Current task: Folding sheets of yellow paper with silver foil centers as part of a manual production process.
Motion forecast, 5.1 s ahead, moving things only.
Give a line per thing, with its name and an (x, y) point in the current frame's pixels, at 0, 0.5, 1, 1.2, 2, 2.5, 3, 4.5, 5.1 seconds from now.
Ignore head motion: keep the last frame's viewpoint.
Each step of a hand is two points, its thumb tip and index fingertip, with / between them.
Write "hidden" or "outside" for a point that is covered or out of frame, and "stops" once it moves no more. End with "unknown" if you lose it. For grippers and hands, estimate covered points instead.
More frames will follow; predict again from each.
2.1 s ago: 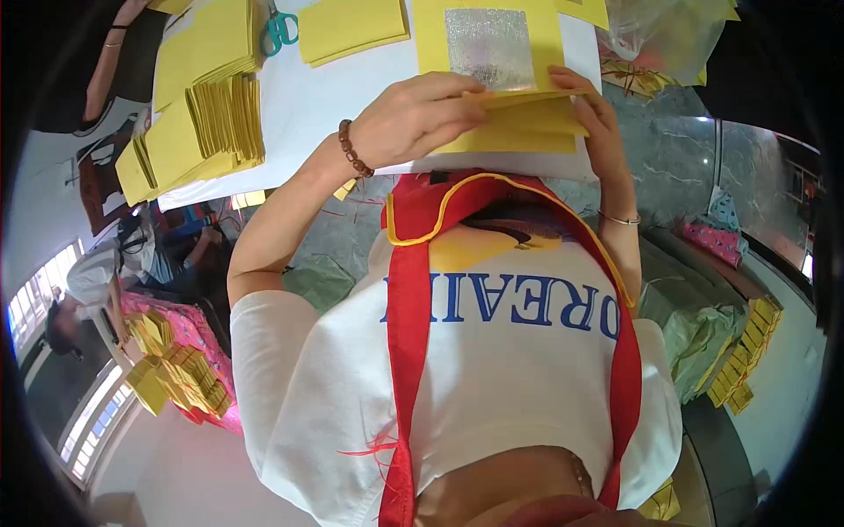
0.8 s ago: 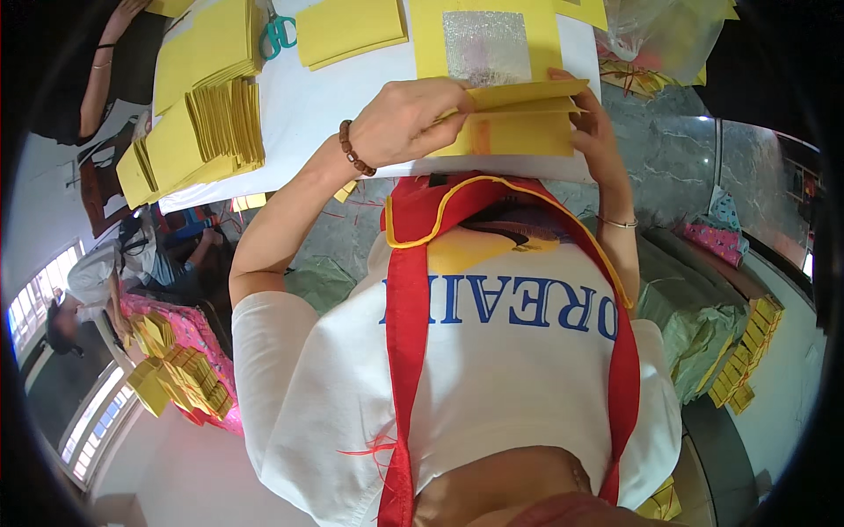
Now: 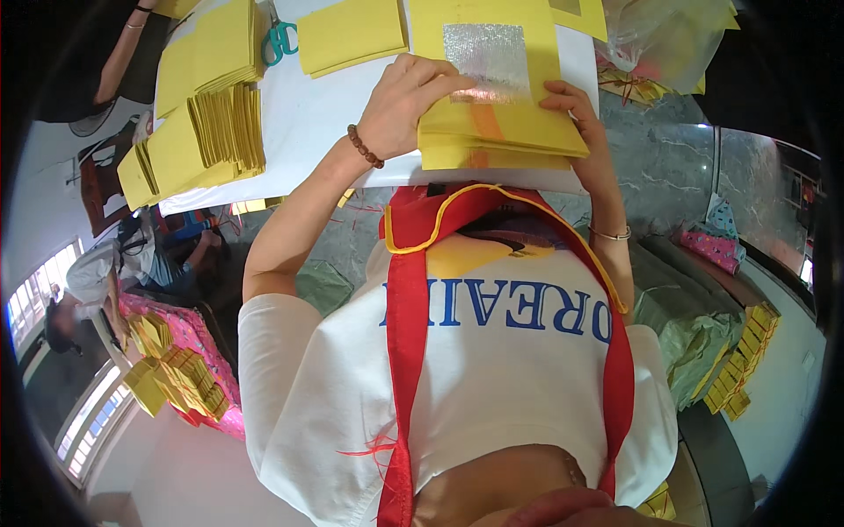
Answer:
yellow paper sheets with silver foil: (488, 76) (491, 70) (496, 129) (506, 117) (499, 94) (498, 92) (500, 89) (510, 78) (348, 28)
left hand: (460, 126)/(469, 82) (441, 111)/(465, 87) (446, 168)/(464, 149) (461, 133)/(456, 120) (453, 109)/(435, 84) (452, 109)/(415, 63) (517, 129)/(533, 84) (486, 116)/(517, 84) (346, 47)/(358, 17)
right hand: (548, 126)/(544, 102) (562, 132)/(551, 107) (542, 179)/(531, 162) (544, 162)/(537, 137) (545, 133)/(549, 104) (542, 130)/(544, 103) (542, 129)/(544, 102) (624, 115)/(611, 95) (603, 126)/(594, 111)

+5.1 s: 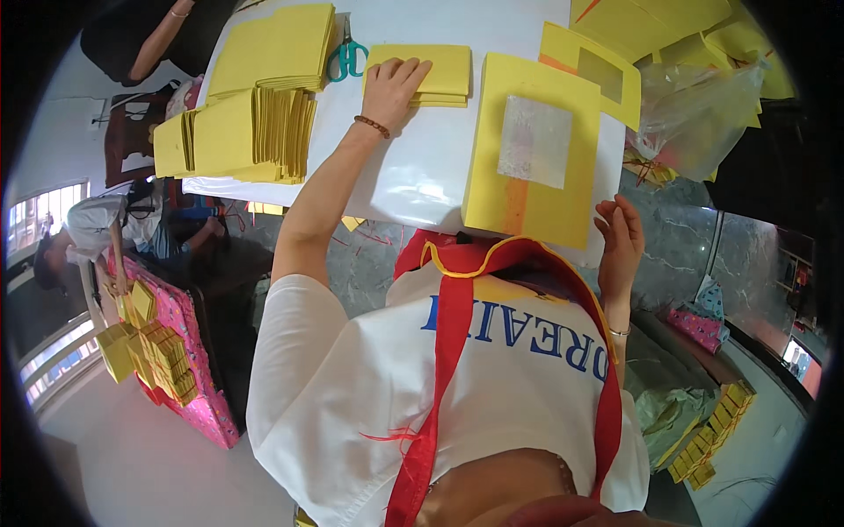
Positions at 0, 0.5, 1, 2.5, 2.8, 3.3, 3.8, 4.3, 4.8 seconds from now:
yellow paper sheets with silver foil: (534, 145) (534, 145) (534, 145) (535, 152) (535, 149) (533, 149) (540, 161) (537, 162) (534, 156)
left hand: (408, 86)/(428, 62) (415, 106)/(427, 78) (430, 103)/(427, 76) (501, 196)/(501, 187) (498, 187)/(492, 185) (497, 189)/(493, 186) (473, 192)/(505, 171) (494, 161)/(488, 152) (497, 144)/(489, 144)
right hand: (619, 211)/(614, 197) (616, 209)/(610, 195) (611, 213)/(605, 198) (588, 218)/(579, 202) (577, 213)/(578, 194) (578, 211)/(577, 196) (576, 221)/(586, 194) (581, 195)/(585, 179) (576, 186)/(587, 161)

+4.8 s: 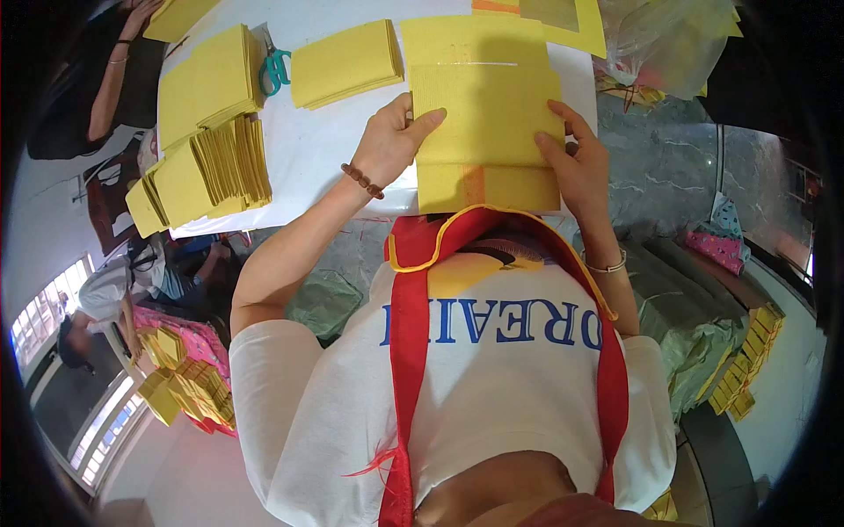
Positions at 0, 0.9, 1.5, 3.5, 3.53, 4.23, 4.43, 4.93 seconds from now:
yellow paper sheets with silver foil: (485, 116) (486, 116) (504, 110) (342, 60) stops
yellow paper sheets with silver foil: (473, 43) (473, 43) (473, 43) (473, 43) (473, 43) (484, 99) stops
left hand: (441, 114)/(436, 114) (507, 188)/(526, 128) (497, 151)/(517, 116) (448, 205)/(463, 162) (449, 207)/(464, 164) (449, 180)/(447, 173) (447, 176)/(446, 172) (444, 168)/(443, 170)
right hand: (541, 137)/(549, 105) (538, 154)/(553, 117) (564, 172)/(560, 133) (556, 155)/(541, 139) (560, 152)/(542, 138) (571, 144)/(543, 136) (574, 142)/(544, 134) (582, 147)/(547, 132)

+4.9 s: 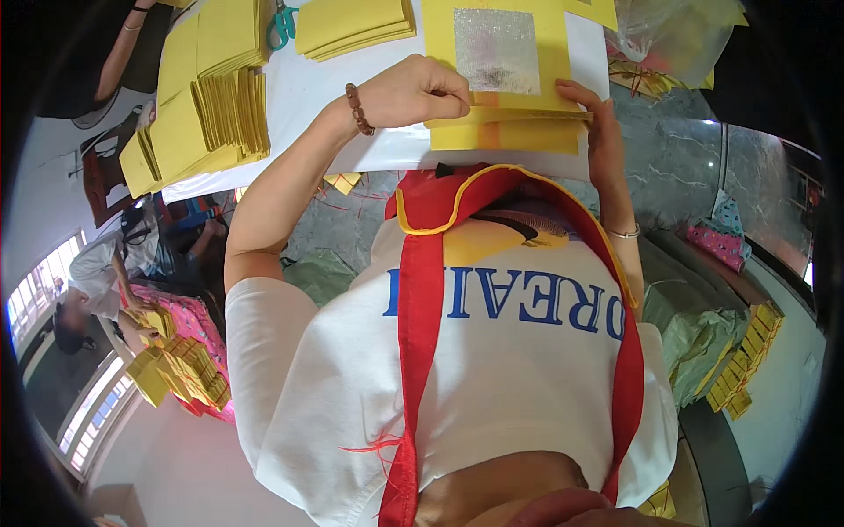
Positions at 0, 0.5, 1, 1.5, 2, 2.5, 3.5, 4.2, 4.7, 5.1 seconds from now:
yellow paper sheets with silver foil: (496, 55) (498, 49) (501, 86) (497, 56) (496, 52) (496, 56) (509, 54) (348, 11) (359, 12) (352, 12)
left hand: (456, 109)/(454, 114) (448, 114)/(470, 79) (432, 125)/(462, 109) (449, 70)/(448, 78) (437, 55)/(429, 57) (520, 94)/(526, 46) (498, 90)/(517, 57) (346, 37)/(355, 2) (359, 50)/(367, 16) (353, 54)/(358, 11)
right hand: (596, 101)/(561, 87) (560, 107)/(557, 88) (559, 145)/(554, 122) (551, 87)/(560, 61) (550, 79)/(556, 55) (547, 80)/(553, 58) (614, 81)/(576, 67) (614, 98)/(585, 88) (597, 92)/(586, 80) (582, 97)/(575, 83)

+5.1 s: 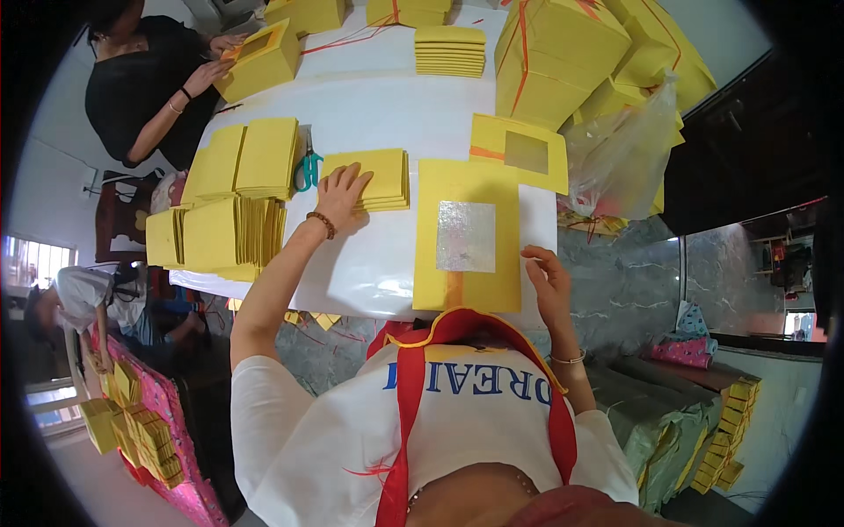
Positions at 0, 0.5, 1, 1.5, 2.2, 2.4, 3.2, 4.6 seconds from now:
left hand: (360, 212)/(370, 175) (441, 307)/(453, 282) (448, 290)/(449, 280) (444, 274)/(444, 273) (426, 270)/(438, 247) (422, 267)/(436, 249) (427, 235)/(429, 244) (479, 270)/(483, 227)
right hand: (531, 263)/(527, 251) (515, 267)/(513, 255) (530, 257)/(513, 257) (530, 256)/(513, 251) (513, 262)/(511, 251) (517, 277)/(519, 257) (506, 246)/(515, 225) (487, 301)/(491, 265)

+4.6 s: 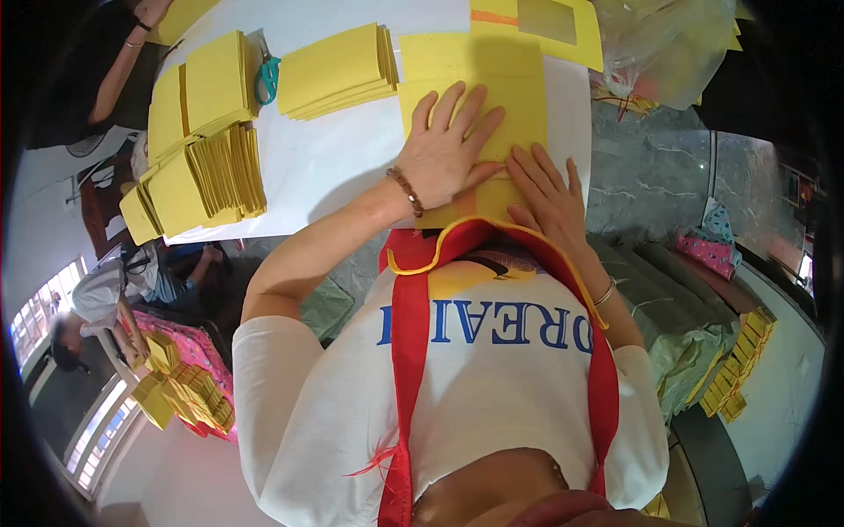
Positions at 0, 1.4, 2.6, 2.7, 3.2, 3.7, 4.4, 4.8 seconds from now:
yellow paper sheets with silver foil: (475, 119) (340, 65) (327, 63) stops
yellow paper sheets with silver foil: hidden (478, 119) (478, 119) (480, 121) (480, 118) (481, 116) (480, 117) (480, 159)
left hand: (498, 166)/(499, 111) (340, 99)/(345, 66) (448, 217)/(456, 187) (450, 212)/(453, 192) (448, 188)/(444, 183) (445, 181)/(442, 184) (415, 168)/(435, 141) (417, 201)/(437, 181)
right hand: (509, 203)/(512, 159) (567, 154)/(553, 142) (553, 145)/(533, 138) (556, 147)/(534, 140) (558, 145)/(535, 140) (566, 142)/(538, 139) (534, 165)/(537, 147) (533, 216)/(528, 193)

